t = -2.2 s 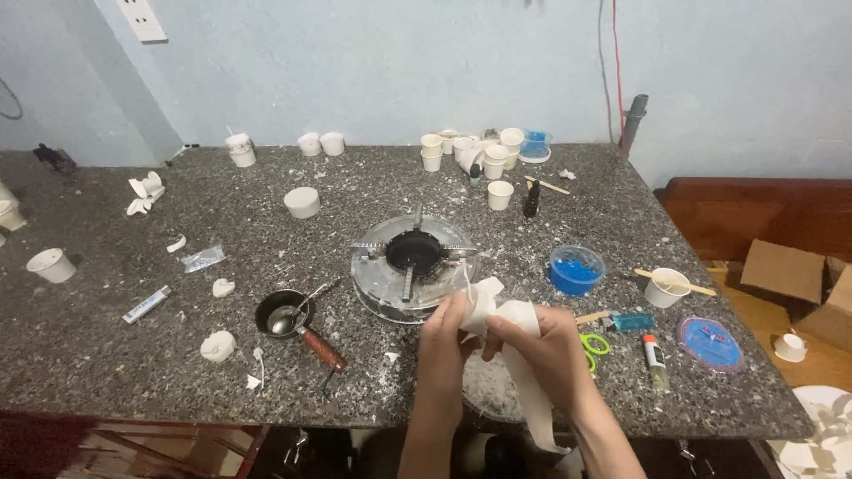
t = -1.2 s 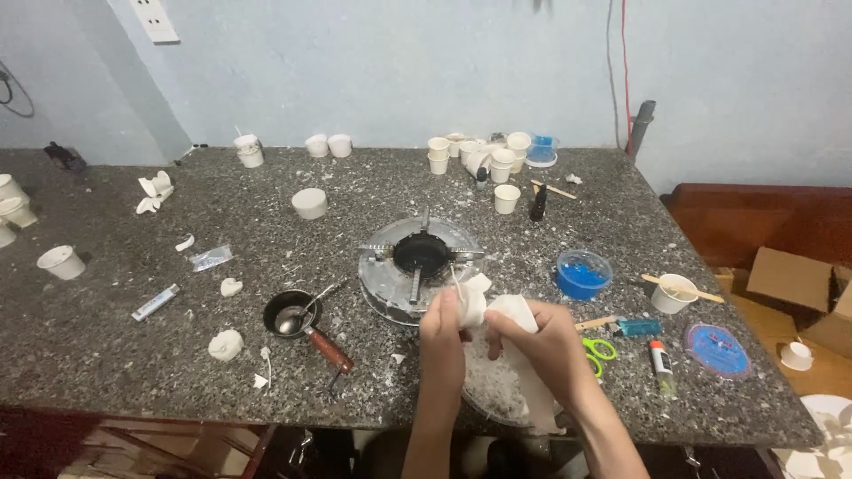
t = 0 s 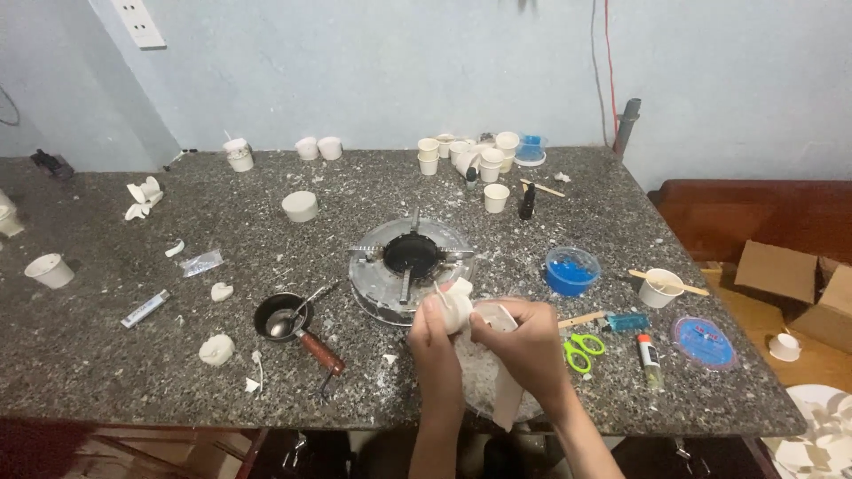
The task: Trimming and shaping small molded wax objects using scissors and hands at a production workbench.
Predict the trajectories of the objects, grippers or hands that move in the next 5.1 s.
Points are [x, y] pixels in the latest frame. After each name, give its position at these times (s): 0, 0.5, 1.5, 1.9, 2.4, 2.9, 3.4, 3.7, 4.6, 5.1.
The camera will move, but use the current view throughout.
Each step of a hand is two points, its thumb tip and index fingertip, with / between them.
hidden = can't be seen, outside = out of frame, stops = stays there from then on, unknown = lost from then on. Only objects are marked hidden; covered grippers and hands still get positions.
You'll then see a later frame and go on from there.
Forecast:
small white wax candle with wick: [451, 311] [469, 299] [445, 305] [424, 306] [432, 310] [452, 295] [442, 297] [429, 310] [419, 282] [348, 298]
torn white paper cup mold: [490, 319] [508, 315] [485, 340] [559, 294] [637, 179] [596, 229] [601, 244] stops
clear bowl of white wax shavings: [495, 373] [495, 373] [495, 373] [495, 373] [495, 373] [495, 373] [495, 373] [495, 373] [495, 373] [516, 363]
left hand: [428, 302]/[456, 293] [453, 296]/[460, 281] [440, 309]/[391, 270] [414, 317]/[413, 298] [423, 322]/[433, 298] [460, 304]/[462, 285] [449, 305]/[443, 279] [434, 322]/[429, 291] [432, 294]/[422, 269] [363, 305]/[345, 284]
right hand: [471, 321]/[472, 339] [491, 318]/[483, 316] [500, 350]/[493, 354] [575, 305]/[565, 308] [642, 170]/[638, 171] [611, 224]/[615, 200] [626, 347]/[616, 339] [676, 375]/[672, 374] [572, 413]/[558, 382] [582, 392]/[572, 376]

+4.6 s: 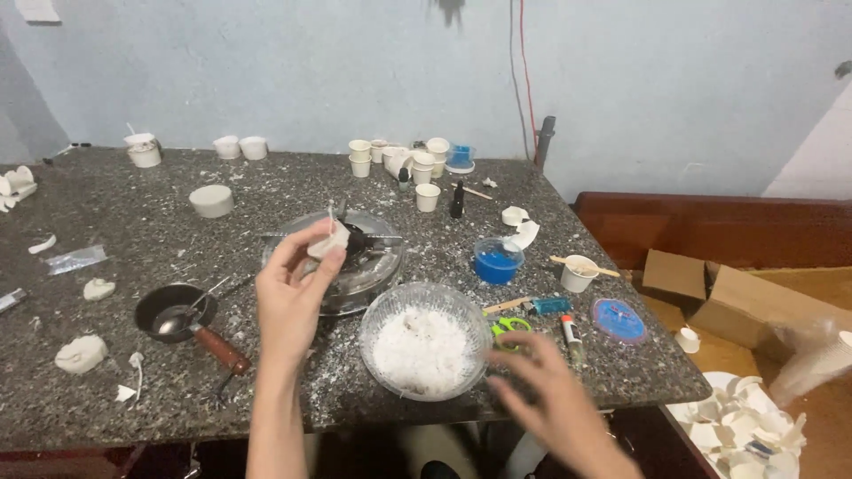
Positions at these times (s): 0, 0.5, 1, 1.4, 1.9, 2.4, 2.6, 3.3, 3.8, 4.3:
small white wax candle with wick: [329, 241] [240, 251] [15, 339] outside [30, 340] [351, 278] [376, 282] [405, 303] [401, 293] [416, 289]
green-handled scissors: [507, 329] [507, 329] [507, 329] [507, 329] [507, 329] [508, 332] [508, 326] [482, 294] [493, 346] [461, 371]
clear bowl of white wax shavings: [426, 341] [440, 341] [450, 343] [452, 349] [432, 342] stops
left hand: [343, 253]/[333, 229] [258, 258]/[236, 236] [28, 346]/outside outside [61, 346]/[11, 318] [376, 301]/[347, 258] [394, 310]/[374, 257] [424, 320]/[419, 293] [421, 317]/[409, 279] [432, 318]/[417, 264]
right hand: [496, 385]/[481, 353] [507, 367]/[496, 350] [503, 400]/[488, 379] [507, 406]/[484, 398] [474, 392]/[454, 385] [514, 342]/[520, 340] [517, 343]/[528, 340] [456, 311]/[460, 306] [466, 359]/[469, 365] [446, 386]/[461, 414]

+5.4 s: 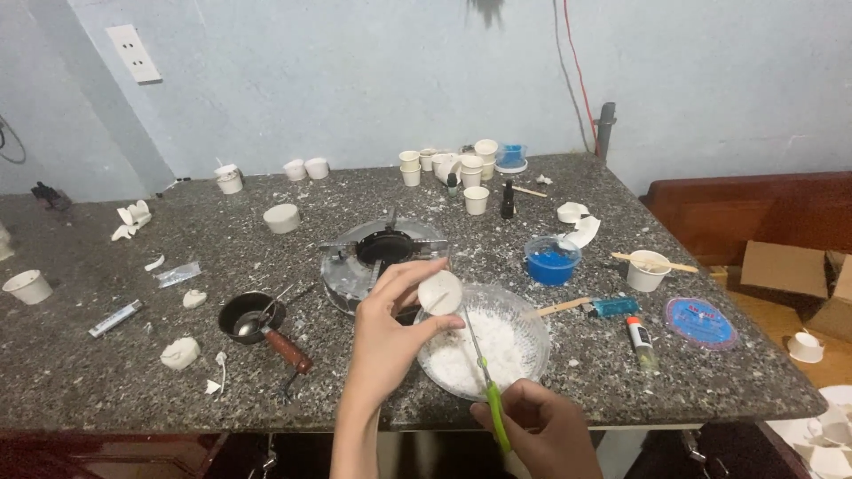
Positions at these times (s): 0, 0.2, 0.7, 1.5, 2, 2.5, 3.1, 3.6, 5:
small white wax candle with wick: [439, 293] [438, 291] [450, 300] [449, 300] [437, 299] [440, 294] [460, 299] [428, 276] [456, 291]
left hand: [463, 320]/[449, 260] [463, 317]/[447, 260] [467, 334]/[461, 272] [472, 339]/[457, 274] [454, 334]/[438, 271] [461, 325]/[443, 265] [465, 336]/[456, 268] [433, 294]/[423, 265] [465, 325]/[454, 262]
right hand: [473, 409]/[497, 426] [476, 408]/[500, 427] [477, 414]/[508, 431] [474, 417]/[503, 433] [480, 411]/[515, 426] [469, 422]/[503, 435] [482, 404]/[514, 426] [487, 400]/[515, 424] [477, 412]/[504, 427]

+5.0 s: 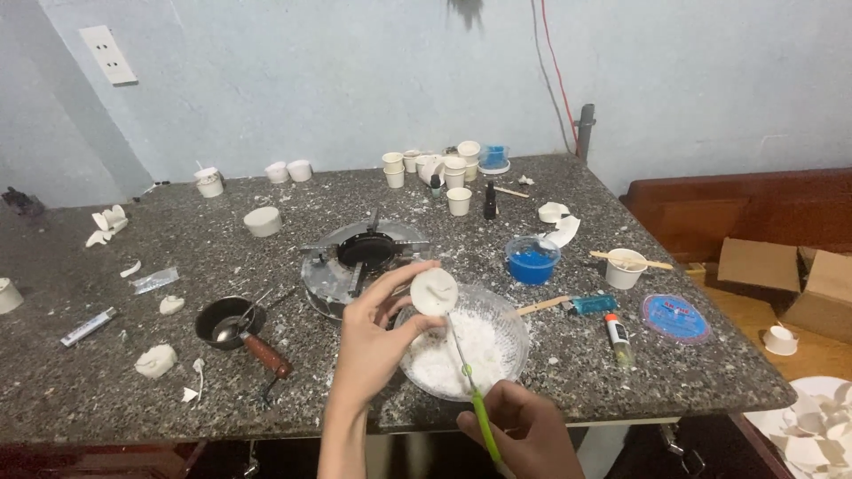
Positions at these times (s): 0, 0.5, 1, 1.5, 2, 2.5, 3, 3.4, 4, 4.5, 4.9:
small white wax candle with wick: [434, 291] [435, 293] [421, 288] [429, 296] [426, 294] [356, 260] [232, 278] [307, 279] [441, 289] [452, 297] [453, 296]
green-handled scissors: [473, 387] [471, 386] [471, 390] [468, 395] [469, 395] [481, 383] [530, 372] [520, 374] [492, 388] [485, 389] [481, 388]
left hand: [444, 325]/[431, 263] [435, 324]/[432, 266] [422, 309]/[421, 263] [431, 319]/[433, 270] [429, 320]/[433, 269] [367, 276]/[355, 238] [226, 288]/[222, 261] [315, 294]/[306, 256] [442, 316]/[439, 261] [452, 324]/[455, 270] [454, 321]/[457, 272]
right hand: [458, 412]/[485, 427] [459, 418]/[492, 427] [457, 419]/[489, 433] [455, 425]/[489, 434] [457, 429]/[482, 435] [467, 415]/[489, 431] [515, 393]/[530, 423] [507, 400]/[532, 434] [483, 406]/[502, 441] [475, 413]/[506, 446] [471, 416]/[501, 444]

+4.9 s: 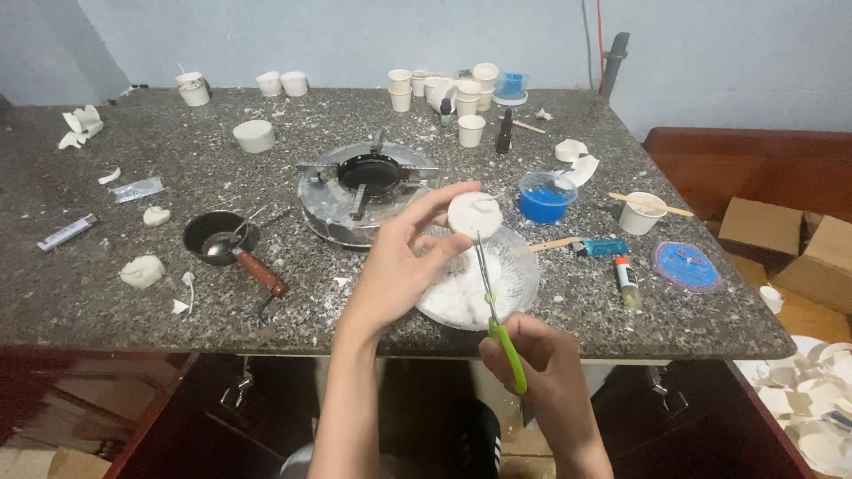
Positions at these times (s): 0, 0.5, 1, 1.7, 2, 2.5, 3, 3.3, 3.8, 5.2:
small white wax candle with wick: [474, 214] [458, 201] [461, 206] [469, 210] [460, 203] [452, 203] [462, 210] [466, 212] [457, 205] [459, 207]
left hand: [473, 241]/[481, 188] [460, 223]/[460, 175] [458, 240]/[461, 177] [469, 242]/[471, 181] [464, 233]/[459, 175] [448, 219]/[450, 176] [464, 232]/[463, 184] [468, 237]/[468, 186] [457, 226]/[456, 182] [461, 233]/[458, 182]

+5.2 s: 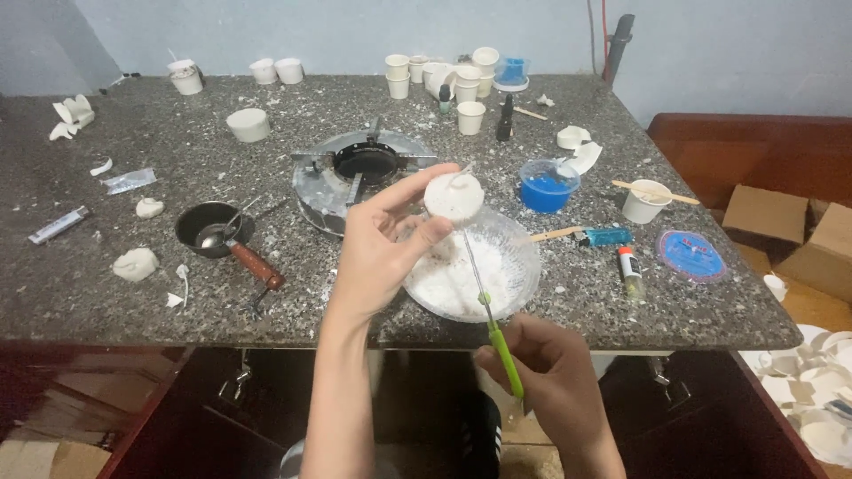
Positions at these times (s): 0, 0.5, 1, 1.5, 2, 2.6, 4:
small white wax candle with wick: [454, 197] [460, 201] [455, 202] [443, 198] [444, 200] [462, 206] [473, 208]
green-handled scissors: [490, 317] [493, 320] [489, 319] [484, 314] [517, 281] [554, 189] [585, 197]
left hand: [456, 223]/[454, 170] [462, 230]/[462, 175] [456, 231]/[458, 174] [434, 207]/[441, 171] [433, 196]/[445, 185] [449, 189]/[480, 208] [460, 196]/[501, 215]
right hand: [477, 350]/[510, 376] [478, 351]/[514, 377] [476, 351]/[504, 375] [473, 338]/[503, 372] [502, 323]/[535, 334] [590, 225]/[626, 158] [629, 224]/[673, 172]

